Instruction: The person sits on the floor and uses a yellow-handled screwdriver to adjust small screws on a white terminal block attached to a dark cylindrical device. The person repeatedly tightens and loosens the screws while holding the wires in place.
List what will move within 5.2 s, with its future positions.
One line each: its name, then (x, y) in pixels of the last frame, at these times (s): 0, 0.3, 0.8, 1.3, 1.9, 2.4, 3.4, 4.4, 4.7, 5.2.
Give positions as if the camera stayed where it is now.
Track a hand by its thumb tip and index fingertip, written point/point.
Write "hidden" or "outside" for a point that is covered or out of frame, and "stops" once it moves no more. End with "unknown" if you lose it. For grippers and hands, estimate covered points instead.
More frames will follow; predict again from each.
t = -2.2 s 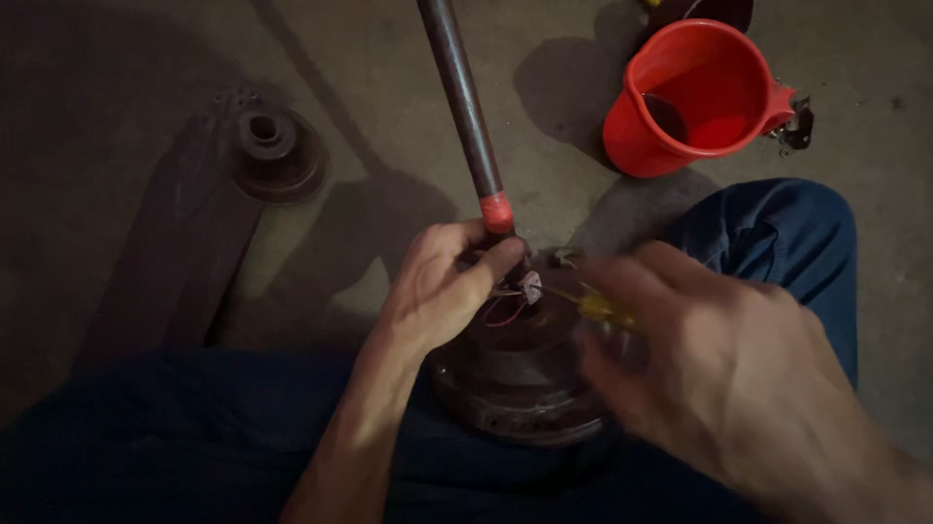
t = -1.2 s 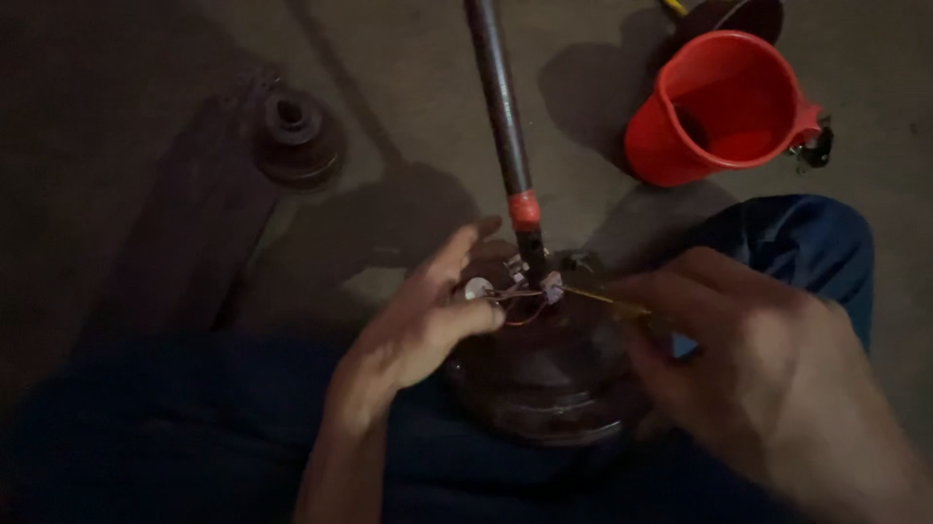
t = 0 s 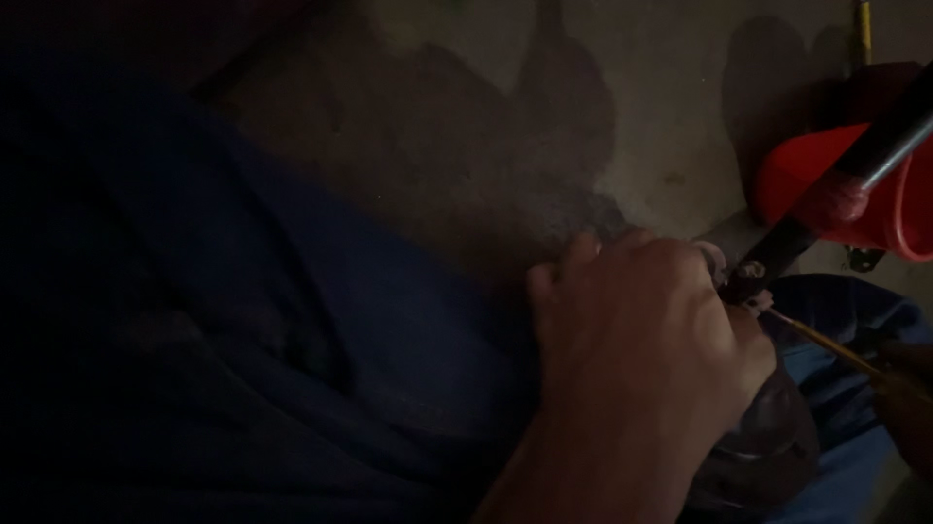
yellow-handled tester screwdriver: (882, 376) (890, 385) (908, 390) (908, 398) (895, 406) (875, 408) (853, 418) (841, 411) (834, 421) (830, 420)
dark ceiling fan motor with rod and terminal block: (744, 408) (769, 424) (777, 433) (775, 427) (763, 419) (752, 414) (734, 405) (722, 399) (724, 401) (693, 404)
left hand: (750, 304)/(718, 293) (749, 326)/(722, 298) (776, 344)/(733, 345) (785, 337)/(740, 331) (761, 368)/(736, 340) (770, 336)/(730, 327) (740, 332)/(720, 308) (744, 337)/(704, 327) (752, 335)/(715, 313) (669, 317)/(654, 303)
right hand: (864, 376)/(879, 354) (885, 401)/(899, 368) (884, 389)/(897, 349) (897, 407)/(918, 365) (904, 411)/(924, 385) (857, 417)/(881, 378) (832, 433)/(852, 394) (841, 409)/(854, 398) (832, 419)/(849, 403) (820, 423)/(843, 404)

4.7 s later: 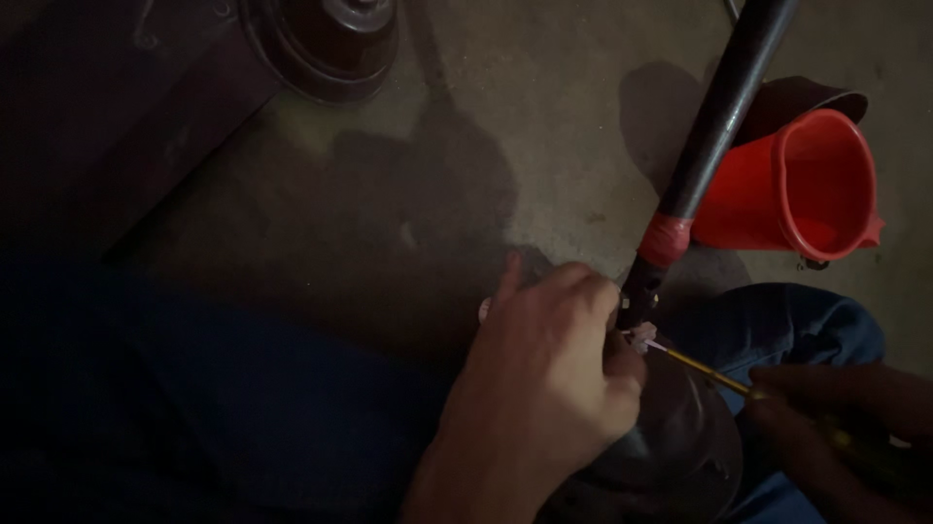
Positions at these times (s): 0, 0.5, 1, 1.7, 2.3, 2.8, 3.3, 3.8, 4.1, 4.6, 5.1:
yellow-handled tester screwdriver: (765, 397) (760, 397) (739, 407) (730, 410) (722, 411) (720, 404) (701, 416) (664, 405) (675, 406) (685, 401) (689, 367)
dark ceiling fan motor with rod and terminal block: (634, 412) (629, 411) (621, 416) (621, 410) (613, 407) (606, 406) (592, 406) (591, 404) (584, 403) (586, 402) (591, 396)
left hand: (646, 345)/(615, 329) (594, 331)/(578, 321) (640, 362)/(621, 388) (632, 346)/(602, 355) (636, 351)/(603, 349) (624, 350)/(598, 355) (623, 351)/(584, 366) (609, 352)/(588, 339) (590, 405)/(589, 352) (616, 370)/(589, 354) (605, 352)/(579, 349)
right hand: (762, 396)/(777, 377) (751, 403)/(770, 379) (736, 418)/(746, 389) (716, 423)/(720, 389) (707, 425)/(706, 396) (712, 413)/(719, 383) (691, 431)/(693, 387) (675, 437)/(673, 391) (681, 433)/(688, 388) (677, 420)/(686, 380) (692, 404)/(690, 353)

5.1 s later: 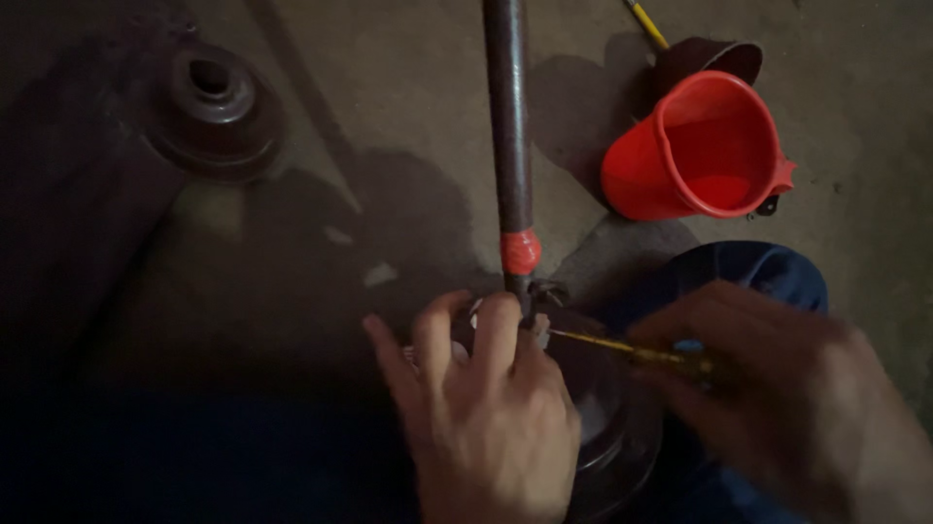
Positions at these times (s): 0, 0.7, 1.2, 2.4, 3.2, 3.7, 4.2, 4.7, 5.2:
yellow-handled tester screwdriver: (649, 354) (635, 338) (643, 323) (644, 340) (640, 320) stops
left hand: (549, 358)/(526, 358) (533, 342)/(515, 331) (539, 334)/(519, 326) (540, 325)/(520, 323) (536, 328)/(522, 328) (541, 330)/(525, 322) (541, 328)/(527, 317) (541, 336)/(524, 334) (543, 326)/(526, 330)
right hand: (657, 392)/(648, 339) (648, 364)/(631, 335) (634, 350)/(635, 316) (629, 370)/(626, 336) (631, 350)/(627, 313) (640, 348)/(640, 306) (629, 350)/(629, 321) (641, 356)/(644, 316) (632, 356)/(642, 309)

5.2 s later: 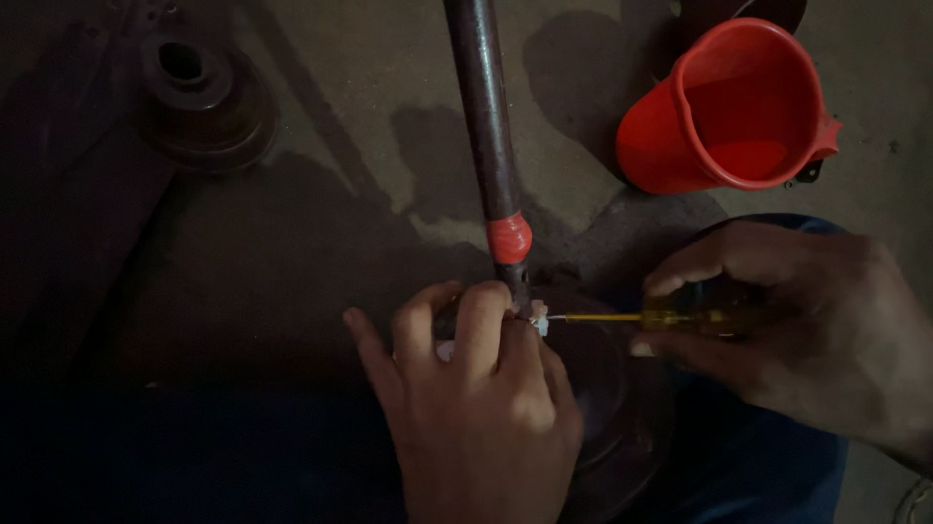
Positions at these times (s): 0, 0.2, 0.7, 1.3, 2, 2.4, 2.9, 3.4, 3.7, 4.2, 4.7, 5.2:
yellow-handled tester screwdriver: (663, 317) (663, 317) (663, 318) (720, 325) (697, 339) (697, 335) (655, 305) (602, 332) (598, 342) (639, 360) (631, 401) (625, 398)
dark ceiling fan motor with rod and terminal block: (551, 393) (551, 392) (551, 391) (563, 401) (575, 409) (572, 409) (575, 415) (552, 411) (530, 407) stops
left hand: (543, 321)/(525, 324) (542, 325)/(523, 332) (541, 332)/(525, 337) (541, 337)/(527, 338) (538, 351)/(524, 352) (539, 348)/(520, 360) (540, 352)/(524, 360) (528, 353)/(525, 344) stops
right hand: (649, 351)/(662, 297) (658, 345)/(661, 292) (656, 344)/(653, 288) (743, 325)/(735, 316) (716, 349)/(708, 338) (713, 347)/(702, 332) (620, 315)/(627, 318) (558, 336)/(545, 333) (551, 343)/(532, 327) (660, 403)/(619, 357) (632, 428)/(633, 385) (635, 417)/(631, 377)

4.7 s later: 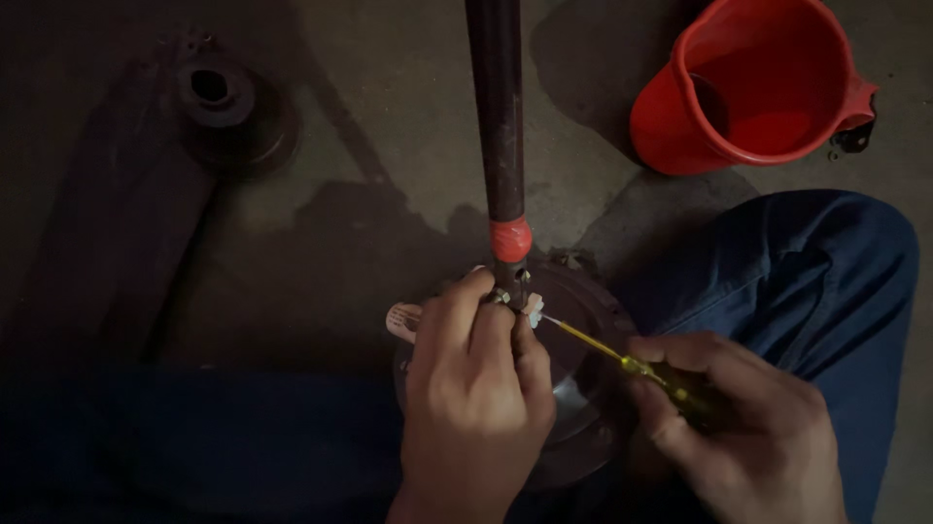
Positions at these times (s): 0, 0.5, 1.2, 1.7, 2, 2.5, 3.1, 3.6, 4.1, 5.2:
yellow-handled tester screwdriver: (641, 370) (639, 367) (616, 346) (613, 340) (620, 340) (634, 345) (624, 341) (627, 343) (628, 338) (605, 340)
left hand: (524, 318)/(512, 305) (524, 317)/(511, 311) (527, 318)/(513, 319) (528, 315)/(516, 314) (532, 307)/(516, 309) (529, 312)/(514, 322) (526, 315)/(507, 318) (526, 320)/(509, 314) (523, 309)/(506, 308) (508, 302)/(495, 307)
right hand: (640, 396)/(646, 354) (647, 387)/(647, 346) (638, 397)/(625, 326) (618, 351)/(634, 361) (619, 366)/(605, 324) (611, 366)/(619, 339) (607, 362)/(624, 317) (615, 364)/(636, 323) (617, 369)/(635, 332) (597, 375)/(621, 331)

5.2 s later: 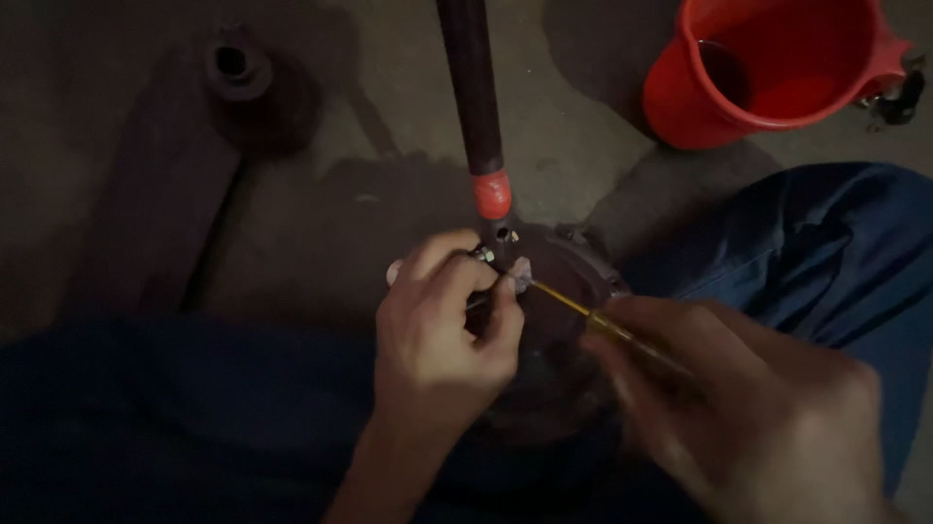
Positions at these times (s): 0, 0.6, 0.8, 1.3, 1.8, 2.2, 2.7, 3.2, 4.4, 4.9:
yellow-handled tester screwdriver: (612, 327) (599, 347) (603, 344) (591, 354) (599, 344) (592, 343) (606, 346) (589, 351) (628, 358) (617, 353)
left hand: (515, 285)/(500, 288) (520, 283)/(501, 293) (511, 287)/(495, 297) (511, 284)/(494, 290) (512, 281)/(496, 290) (508, 284)/(486, 298) (506, 282)/(492, 288) (500, 288)/(486, 294) (505, 291)/(489, 288) (506, 319)/(496, 295)
right hand: (603, 361)/(630, 319) (603, 379)/(632, 337) (599, 377)/(630, 335) (599, 393)/(628, 352) (628, 399)/(665, 353) (629, 417)/(684, 416) (636, 407)/(663, 355) (636, 401)/(702, 459) (654, 414)/(670, 377) (667, 390)/(678, 376)

